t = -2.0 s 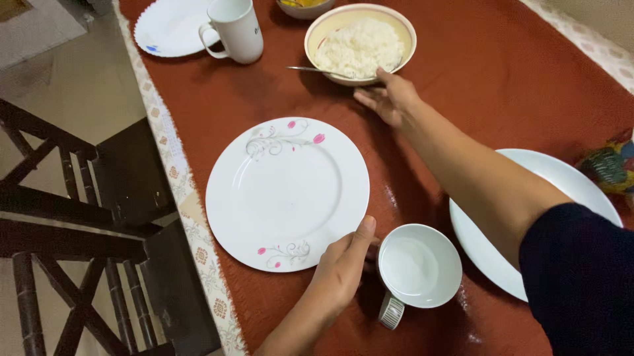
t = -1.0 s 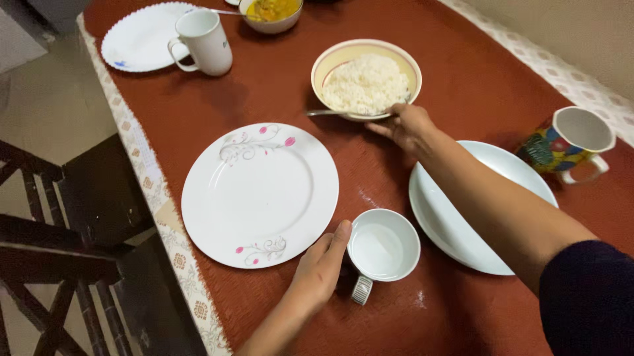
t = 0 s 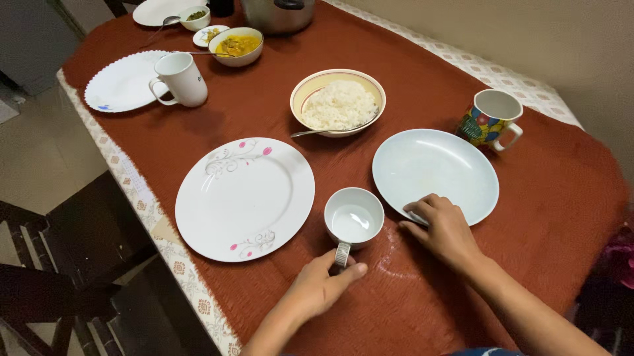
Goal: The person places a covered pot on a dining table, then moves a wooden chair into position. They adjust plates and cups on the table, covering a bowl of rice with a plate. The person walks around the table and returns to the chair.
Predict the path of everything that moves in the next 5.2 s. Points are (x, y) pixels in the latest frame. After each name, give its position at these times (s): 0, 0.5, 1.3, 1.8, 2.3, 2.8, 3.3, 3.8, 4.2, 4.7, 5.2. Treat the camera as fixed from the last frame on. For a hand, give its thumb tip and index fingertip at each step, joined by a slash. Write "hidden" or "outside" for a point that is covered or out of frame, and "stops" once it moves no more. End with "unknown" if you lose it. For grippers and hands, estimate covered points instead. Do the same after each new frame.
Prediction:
plain pale blue plate: (436, 176) (438, 181) (457, 160) (457, 142) (366, 83) (409, 69) (412, 147) (389, 145) (399, 147) (401, 61) (343, 66)
left hand: (361, 262)/(350, 268) (369, 281)/(354, 284) (356, 274)/(350, 273) (329, 263)/(340, 257) (288, 183)/(299, 186) (306, 56)/(338, 82) (361, 100)/(374, 111) (333, 104)/(354, 112) (308, 106)/(337, 108) (282, 75)/(301, 81) (293, 75)/(287, 83)
right hand: (406, 222)/(408, 210) (422, 228)/(406, 205) (492, 138)/(494, 133) (499, 104)/(498, 102) (420, 79)/(409, 77) (469, 87)/(463, 76) (385, 188)/(379, 132) (459, 168)/(447, 140) (455, 158)/(457, 141) (446, 118)/(448, 106) (395, 93)/(401, 79)

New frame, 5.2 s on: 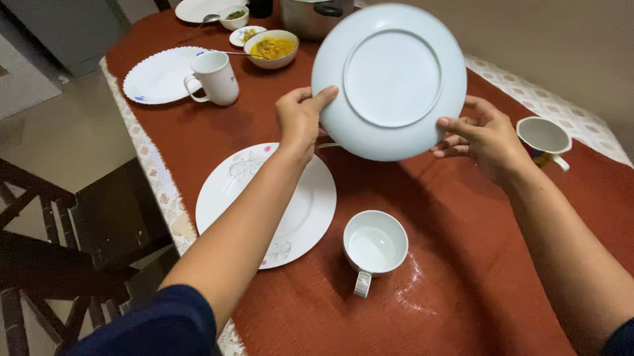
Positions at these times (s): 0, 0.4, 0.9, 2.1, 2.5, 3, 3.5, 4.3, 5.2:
plain pale blue plate: (388, 82) (376, 87) (374, 96) (372, 107) stops
left hand: (335, 89)/(327, 96) (334, 78)/(321, 96) (332, 91)/(322, 110) (335, 96)/(325, 111) (335, 95)/(326, 110) (320, 105)/(313, 114) (263, 131)/(239, 120) (259, 126)/(233, 125) (367, 309)/(358, 287)
right hand: (445, 119)/(452, 102) (420, 98)/(419, 103) (408, 101)/(411, 102) (408, 111)/(408, 118) (408, 112)/(408, 119) (417, 119)/(411, 132) (418, 166)/(413, 170) (420, 171)/(415, 172) (440, 310)/(438, 295)

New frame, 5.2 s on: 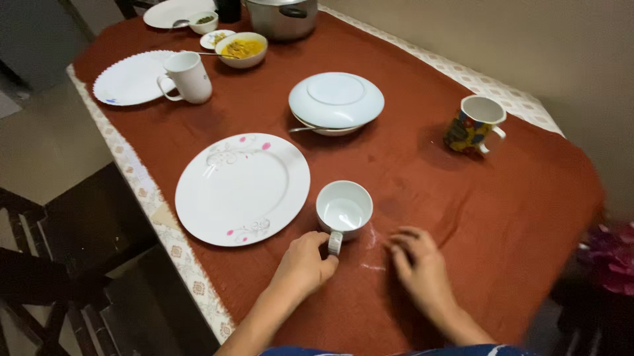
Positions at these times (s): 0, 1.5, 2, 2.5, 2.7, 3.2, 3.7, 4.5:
left hand: (336, 253)/(328, 239) (349, 286)/(331, 269) outside/(339, 336) outside outside outside outside outside
right hand: (398, 250)/(396, 239) (385, 300)/(383, 275) (376, 321)/(373, 294) outside outside outside outside outside

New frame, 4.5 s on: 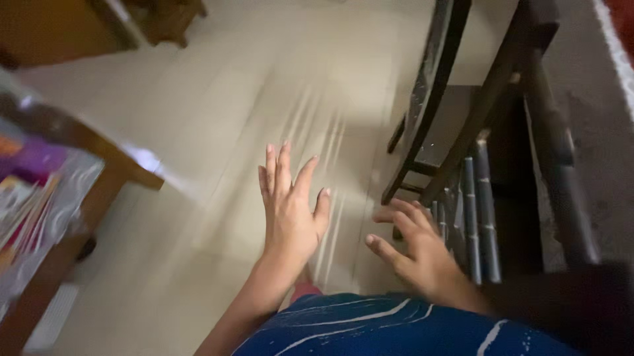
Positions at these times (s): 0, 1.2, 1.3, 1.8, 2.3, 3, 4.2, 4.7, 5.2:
left hand: (327, 192)/(316, 160) (354, 7)/outside outside outside outside outside outside outside outside
right hand: (371, 239)/(378, 217) (371, 19)/(387, 14) (373, 8)/(387, 7) outside outside outside outside outside outside

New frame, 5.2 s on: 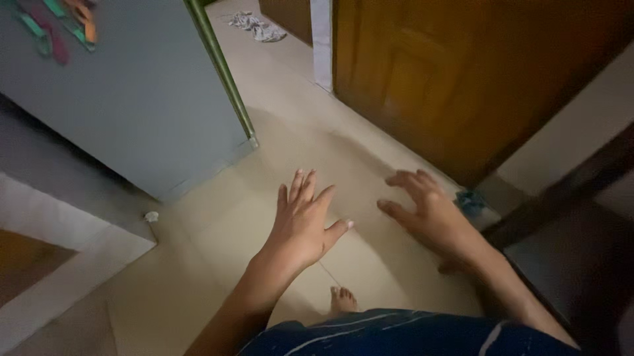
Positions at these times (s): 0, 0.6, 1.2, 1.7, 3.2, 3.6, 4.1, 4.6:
left hand: (349, 224)/(330, 186) (349, 149)/(336, 122) (344, 112)/(347, 84) (413, 141)/(444, 91) outside outside outside outside
right hand: (382, 207)/(393, 185) (377, 132)/(385, 120) (360, 88)/(372, 80) (448, 142)/(484, 129) outside outside outside unknown

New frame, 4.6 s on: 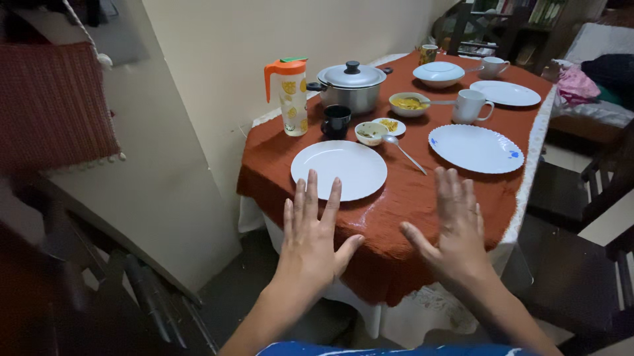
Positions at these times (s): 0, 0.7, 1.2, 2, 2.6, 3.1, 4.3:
left hand: (361, 241)/(335, 176) (379, 188)/(355, 119) (359, 160)/(347, 101) (370, 177)/(349, 106) (370, 179)/(350, 105) (364, 175)/(342, 107) (360, 171)/(335, 109)
right hand: (402, 229)/(440, 171) (408, 191)/(437, 136) (411, 161)/(453, 98) (415, 166)/(447, 110) (414, 166)/(436, 118) (418, 166)/(435, 129) (422, 169)/(434, 140)

